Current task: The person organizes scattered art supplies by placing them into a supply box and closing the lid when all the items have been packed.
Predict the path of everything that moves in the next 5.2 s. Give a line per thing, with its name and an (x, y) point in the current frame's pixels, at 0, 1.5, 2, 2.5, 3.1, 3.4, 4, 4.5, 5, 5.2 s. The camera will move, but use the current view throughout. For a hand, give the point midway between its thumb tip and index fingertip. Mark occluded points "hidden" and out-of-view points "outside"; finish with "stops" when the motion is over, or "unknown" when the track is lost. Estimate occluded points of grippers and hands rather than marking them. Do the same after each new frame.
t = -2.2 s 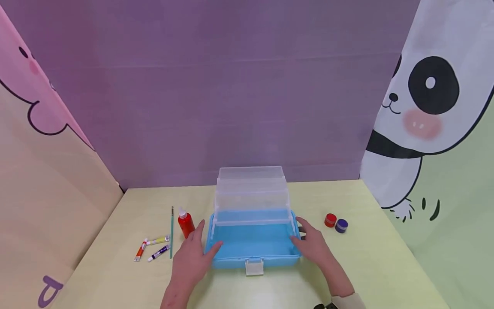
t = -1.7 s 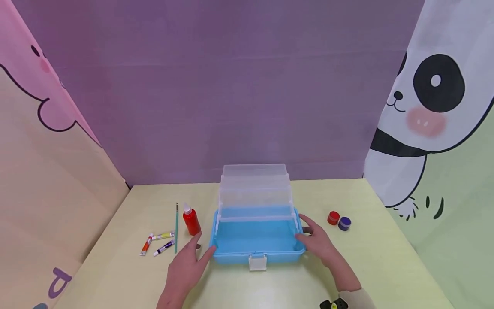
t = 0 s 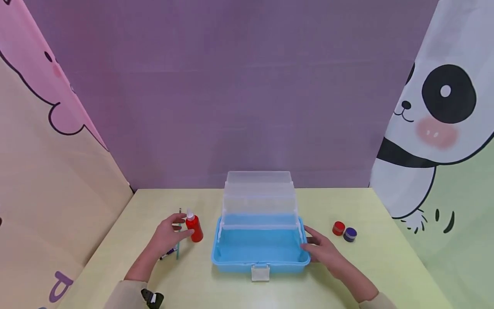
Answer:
red paint bottle: (194, 227) (198, 227) (207, 222) (218, 225) (235, 226) (243, 227) (254, 229) (255, 232) (262, 251) (262, 251)
left hand: (185, 221) (195, 224) (202, 221) (212, 226) (225, 227) (233, 228) (244, 231) (245, 233) (248, 227) (246, 224)

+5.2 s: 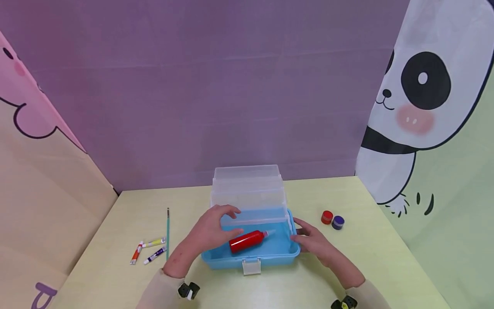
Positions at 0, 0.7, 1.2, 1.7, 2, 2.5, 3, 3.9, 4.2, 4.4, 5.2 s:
left hand: (235, 221) (219, 228) (212, 232) (206, 235) (195, 235) (167, 237) (140, 243) (141, 261) (143, 261) stops

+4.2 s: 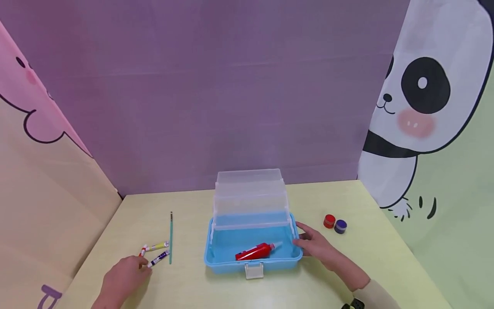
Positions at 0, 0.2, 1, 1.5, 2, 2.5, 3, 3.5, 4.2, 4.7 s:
purple paint tube: (158, 258) (159, 259) (158, 258) (150, 258) (156, 236) (182, 227) (204, 226) (221, 222) (227, 211) (228, 210)
left hand: (146, 264) (149, 266) (149, 265) (141, 264) (145, 245) (170, 234) (192, 229) (207, 225) (214, 213) (214, 212)

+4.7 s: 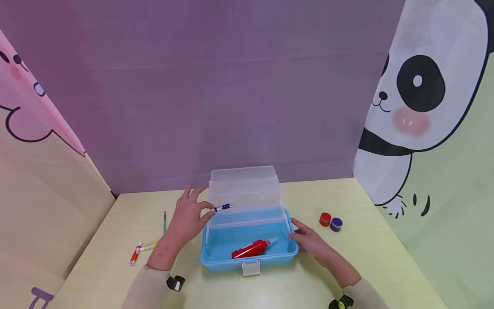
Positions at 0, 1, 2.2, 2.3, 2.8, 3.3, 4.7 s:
purple paint tube: (223, 207) (234, 220) stops
left hand: (209, 209) (208, 209) (181, 216) (178, 216) (157, 225) (138, 235) (137, 246)

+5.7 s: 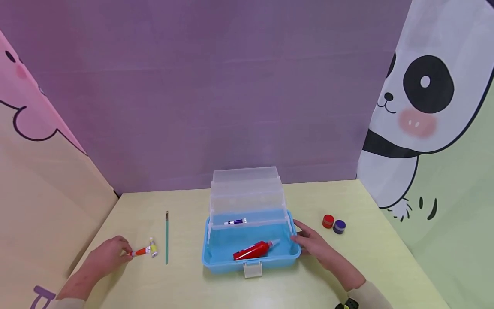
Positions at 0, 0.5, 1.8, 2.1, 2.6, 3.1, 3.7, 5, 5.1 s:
orange paint tube: (141, 251) (134, 246) (155, 229) (161, 229) (171, 229) (180, 229) (189, 226) (210, 214) (213, 214)
left hand: (130, 254) (123, 251) (143, 235) (149, 234) (159, 234) (168, 233) (176, 231) (198, 218) (199, 217)

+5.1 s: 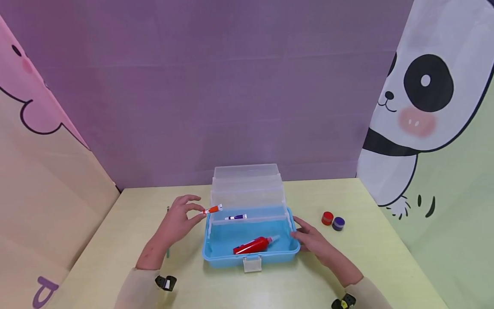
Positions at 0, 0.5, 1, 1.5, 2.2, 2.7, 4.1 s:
orange paint tube: (214, 209) (219, 204) (223, 202) (227, 201) (230, 213) stops
left hand: (200, 212) (205, 205) (210, 203) (213, 203) (213, 200) (207, 204) (181, 221)

